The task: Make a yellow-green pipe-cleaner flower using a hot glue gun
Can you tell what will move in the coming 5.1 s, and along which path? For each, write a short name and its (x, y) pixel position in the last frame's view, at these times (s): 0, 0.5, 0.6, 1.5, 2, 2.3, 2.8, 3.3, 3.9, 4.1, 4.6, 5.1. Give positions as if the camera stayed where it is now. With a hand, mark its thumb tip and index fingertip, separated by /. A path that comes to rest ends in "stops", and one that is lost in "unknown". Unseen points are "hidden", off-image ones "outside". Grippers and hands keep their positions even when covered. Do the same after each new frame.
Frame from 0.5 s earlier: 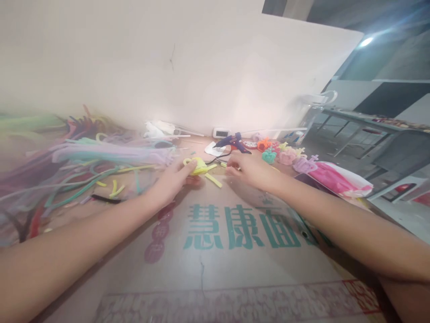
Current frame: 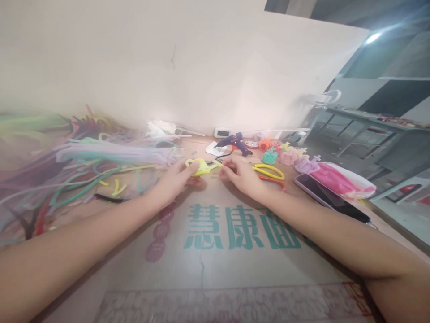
yellow-green pipe-cleaner flower: (202, 169) (204, 172) (204, 173) (205, 172) (206, 175) (207, 175) (208, 175) (207, 176) stops
short yellow-green pipe-cleaner piece: (219, 164) (233, 157) (232, 159) (226, 165) (219, 171) (217, 172) (217, 172) (216, 170) (211, 170) stops
right hand: (222, 170)/(222, 171) (220, 163)/(226, 165) (220, 163)/(226, 167) (219, 170)/(222, 174) (214, 178)/(215, 178) (214, 179)/(217, 179) (213, 179)/(218, 180) (214, 178)/(216, 178) (215, 177)/(217, 176) (214, 180)/(215, 177) (213, 180)/(214, 178) (213, 181)/(210, 176)

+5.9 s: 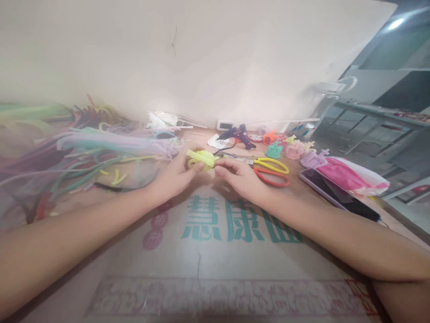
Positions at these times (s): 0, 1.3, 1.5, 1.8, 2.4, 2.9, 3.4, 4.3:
short yellow-green pipe-cleaner piece: (200, 158) (200, 171) (199, 169) (200, 169) (201, 172) (202, 169) stops
left hand: (206, 164)/(205, 151) (212, 173)/(209, 157) (210, 170)/(209, 158) (210, 171)/(208, 158) (211, 173)/(210, 159) (209, 173)/(209, 156) stops
right hand: (214, 168)/(210, 170) (212, 169)/(216, 172) (212, 170)/(214, 173) (210, 172)/(212, 172) (212, 171)/(214, 173) (214, 163)/(219, 177) (219, 169)/(214, 161) (223, 171)/(216, 164)

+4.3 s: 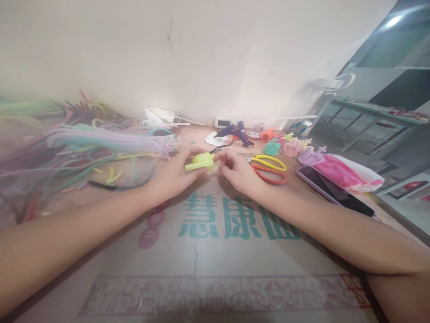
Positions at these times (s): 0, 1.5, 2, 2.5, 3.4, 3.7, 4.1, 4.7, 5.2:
right hand: (221, 168)/(214, 162) (217, 166)/(215, 161) (216, 167)/(213, 160) (208, 168)/(209, 170) (214, 158)/(219, 166) (218, 152)/(223, 168) (216, 156)/(221, 162) (220, 150)/(223, 164) (217, 155)/(221, 160)

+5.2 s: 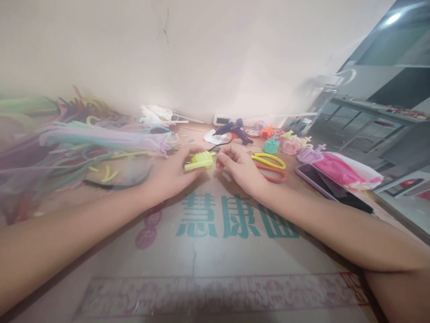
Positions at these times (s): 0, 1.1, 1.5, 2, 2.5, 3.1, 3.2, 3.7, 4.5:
right hand: (216, 152)/(220, 158) (213, 157)/(216, 161) (215, 156)/(218, 165) (215, 164)/(216, 163) (214, 156)/(216, 165) (212, 156)/(214, 167) (208, 162)/(211, 168) (207, 166)/(209, 170) (210, 158)/(217, 165)

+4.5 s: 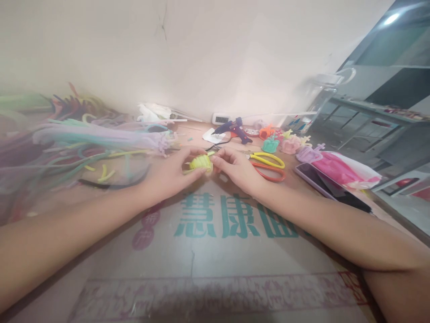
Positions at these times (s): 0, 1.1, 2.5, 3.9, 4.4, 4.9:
short yellow-green pipe-cleaner piece: (195, 170) (194, 171) (195, 170) (195, 163) (196, 162) (194, 156)
left hand: (205, 168)/(204, 155) (205, 169)/(204, 155) (205, 168)/(205, 156) (204, 168)/(201, 150) (203, 167)/(201, 150) (202, 161)/(199, 147)

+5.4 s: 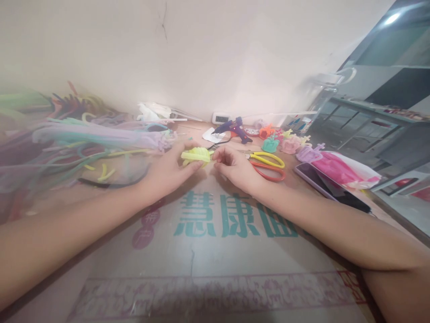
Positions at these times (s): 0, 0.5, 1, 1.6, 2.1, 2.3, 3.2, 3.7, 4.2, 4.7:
right hand: (216, 166)/(215, 160) (212, 156)/(213, 165) (207, 166)/(209, 169) (215, 169)/(210, 163) (210, 163)/(210, 164) (210, 159)/(213, 169) (218, 164)/(216, 163) (212, 154)/(214, 165) (206, 164)/(209, 167) (205, 164)/(210, 168)

